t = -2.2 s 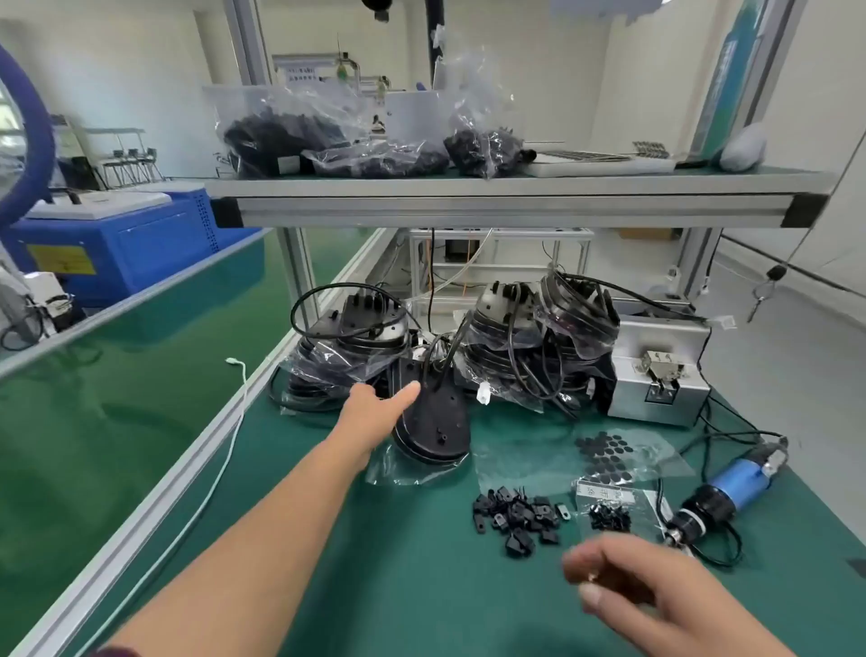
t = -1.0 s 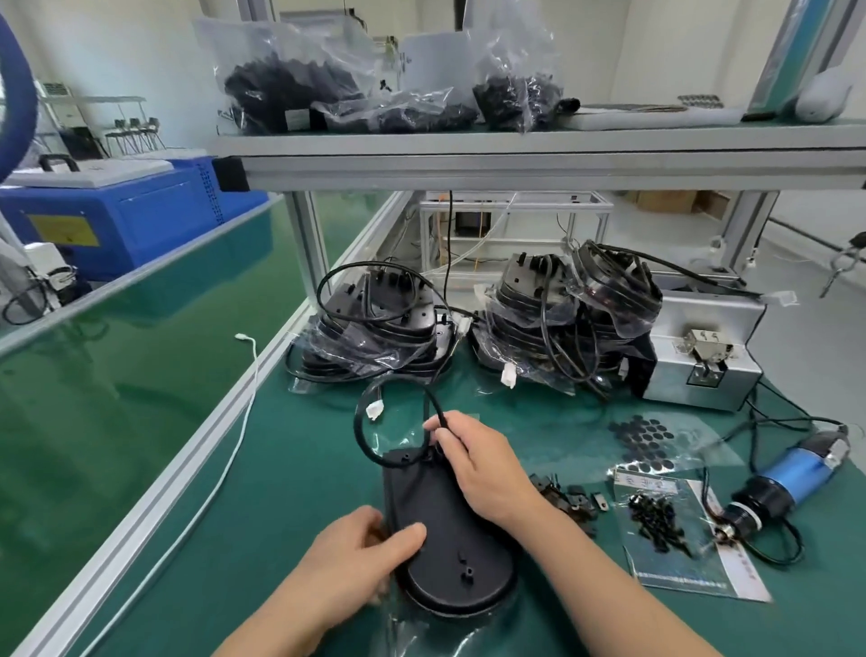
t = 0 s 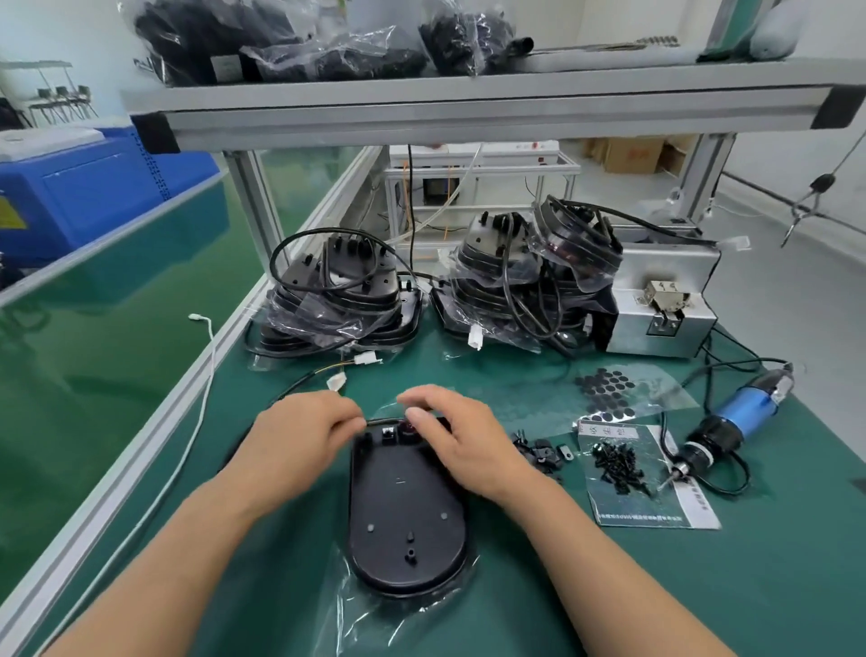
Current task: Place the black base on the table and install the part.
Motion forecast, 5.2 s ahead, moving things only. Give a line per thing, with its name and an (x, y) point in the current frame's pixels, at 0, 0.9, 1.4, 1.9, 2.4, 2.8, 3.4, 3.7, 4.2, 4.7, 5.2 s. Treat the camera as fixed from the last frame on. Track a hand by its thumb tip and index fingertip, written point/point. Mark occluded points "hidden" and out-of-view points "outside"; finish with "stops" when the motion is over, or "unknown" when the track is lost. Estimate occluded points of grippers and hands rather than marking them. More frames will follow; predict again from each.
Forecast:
small black cable clip: hidden hidden hidden (488, 425) (403, 381) (399, 390) (396, 381) (399, 404) (390, 408) (403, 409) (397, 418)
left hand: (363, 413)/(360, 420) (383, 408)/(393, 412) (383, 411)/(389, 416) (385, 412)/(390, 416) (391, 401)/(399, 391) (390, 390)/(393, 397) (392, 400)/(389, 408) (383, 410)/(384, 406) (378, 407)/(378, 394) (396, 412)/(396, 407) (391, 410)/(398, 411)
right hand: (410, 411)/(400, 403) (505, 441)/(504, 430) (498, 444)/(487, 429) (495, 419)/(487, 413) (414, 386)/(404, 378) (408, 401)/(400, 387) (412, 377)/(397, 381) (407, 395)/(396, 398) (403, 401)/(380, 389) (409, 398)/(403, 401) (596, 417)/(589, 416)

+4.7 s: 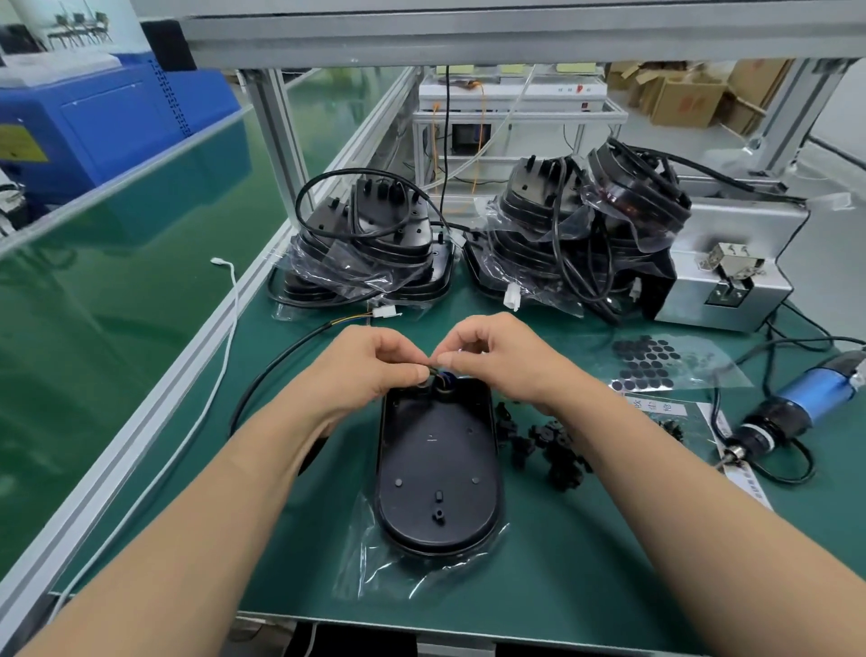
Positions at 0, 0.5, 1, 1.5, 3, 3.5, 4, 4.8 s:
small black screw: hidden hidden hidden (577, 377) (443, 366) (444, 366) (445, 366) (438, 372)
left hand: (427, 373)/(427, 368) (421, 370)/(429, 372) (423, 371)/(434, 365) (421, 374)/(433, 367) (435, 370)/(445, 361) (429, 373)/(436, 360) (440, 393)/(444, 371) (440, 389)/(432, 378)
right hand: (441, 359)/(435, 362) (643, 391)/(636, 389) (638, 425)/(642, 419) (577, 374)/(586, 376) (445, 368)/(447, 375) (438, 367)/(437, 351) (443, 363)/(446, 365) (440, 375)/(447, 372)

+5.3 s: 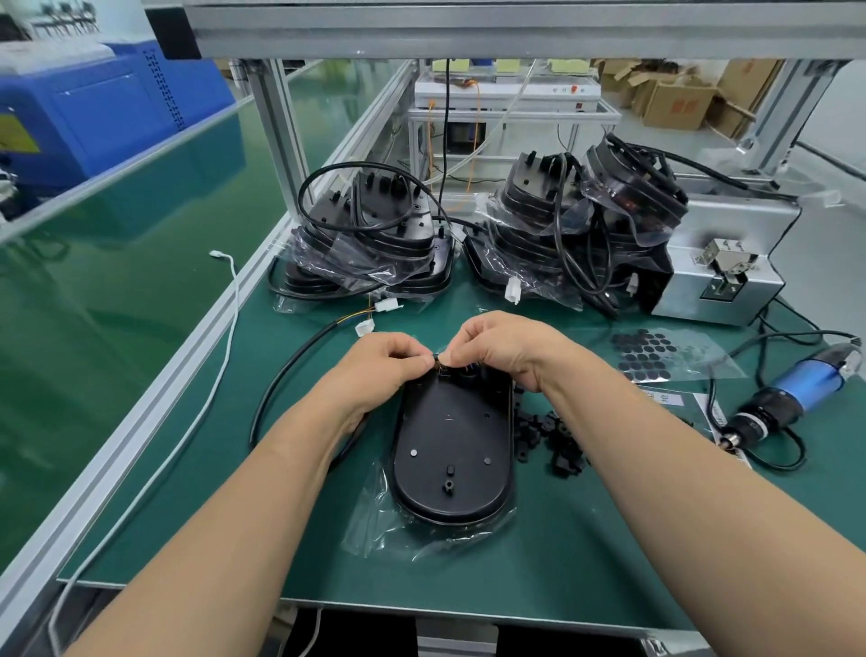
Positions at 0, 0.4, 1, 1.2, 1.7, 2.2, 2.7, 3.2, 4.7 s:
blue electric screwdriver: (798, 389) (798, 389) (798, 389) (798, 384) (812, 375) (689, 258) (516, 226) (503, 228) (467, 217)
right hand: (437, 364)/(453, 358) (445, 365)/(461, 353) (647, 294)/(668, 307) (748, 344)/(819, 379) (759, 386)/(793, 389) (742, 211)/(670, 230) (538, 192)/(498, 219) (525, 200)/(505, 220) (477, 199)/(460, 221)

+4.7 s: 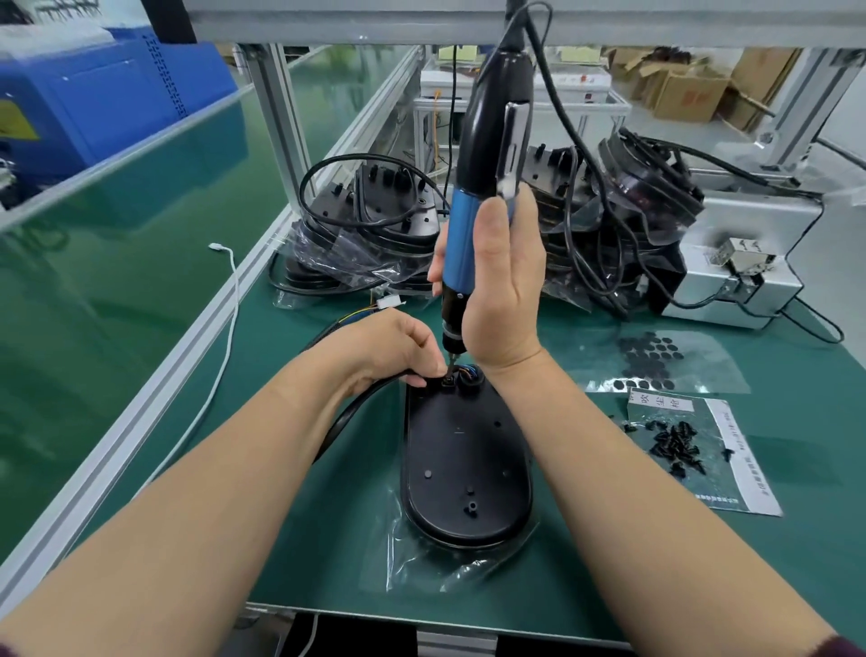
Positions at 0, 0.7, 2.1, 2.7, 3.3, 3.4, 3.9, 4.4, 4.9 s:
black oval base with cable: (467, 459) (467, 459) (467, 459) (467, 459) (452, 479) (453, 479) (453, 482) (465, 478) (476, 469)
blue electric screwdriver: (474, 217) (491, 232) (526, 221) (613, 222) (699, 231) (739, 239) (853, 337) (805, 366) (804, 356)
left hand: (437, 375)/(436, 371) (443, 367)/(446, 365) (443, 368)/(438, 370) (454, 379)/(444, 373) (458, 379)/(453, 376) (446, 394)/(452, 381) (443, 391)/(447, 387) (444, 392)/(446, 388) (453, 395)/(439, 389)
right hand: (484, 195)/(466, 218) (467, 204)/(472, 197) (479, 180)/(485, 197) (610, 164)/(583, 182) (711, 173)/(666, 183) (755, 183)/(703, 197) outside/(823, 298) (740, 363)/(785, 373) (694, 352)/(688, 338)

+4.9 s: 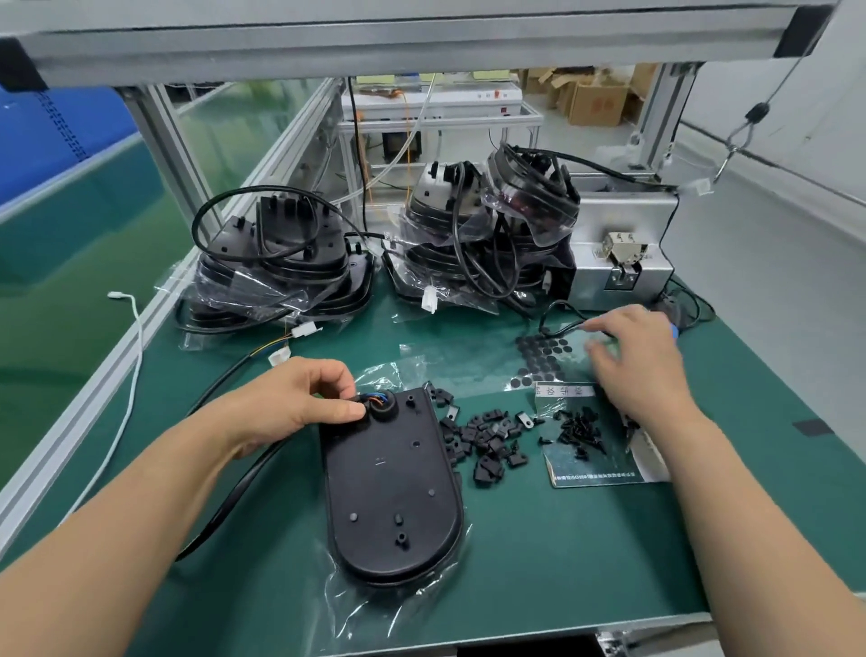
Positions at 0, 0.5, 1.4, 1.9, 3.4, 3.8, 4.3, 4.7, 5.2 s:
clear sheet of black round stickers: (534, 359) (511, 355) (516, 354) (508, 357) (505, 363) (523, 381) stops
black round sticker: hidden hidden hidden (513, 342) (521, 332) (483, 363) (424, 443) stops
left hand: (364, 414)/(349, 410) (403, 349)/(400, 360) (516, 368)/(491, 334) (504, 345)/(510, 338) (511, 336)/(510, 340) (475, 343)/(472, 327) (409, 411)/(416, 371) (407, 438)/(418, 378) (403, 435)/(417, 378)
right hand: (590, 340)/(585, 327) (526, 346)/(514, 329) (512, 375)/(520, 334) (513, 341)/(510, 327) (524, 330)/(525, 335) (488, 362)/(488, 366) (425, 434)/(426, 444) (428, 430)/(430, 441) (426, 431)/(429, 450)

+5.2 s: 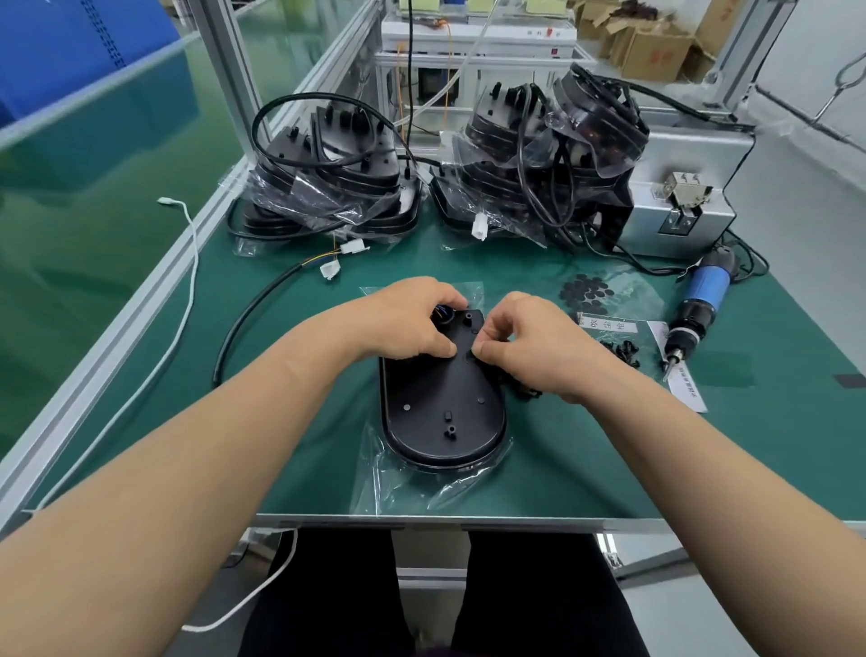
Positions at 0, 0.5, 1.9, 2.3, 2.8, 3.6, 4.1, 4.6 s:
right hand: (476, 343)/(480, 358) (473, 347)/(478, 359) (474, 345)/(478, 359) (476, 345)/(477, 359) (477, 343)/(477, 354) (457, 353)/(478, 341) (475, 341)/(478, 339) (455, 344)/(481, 339)

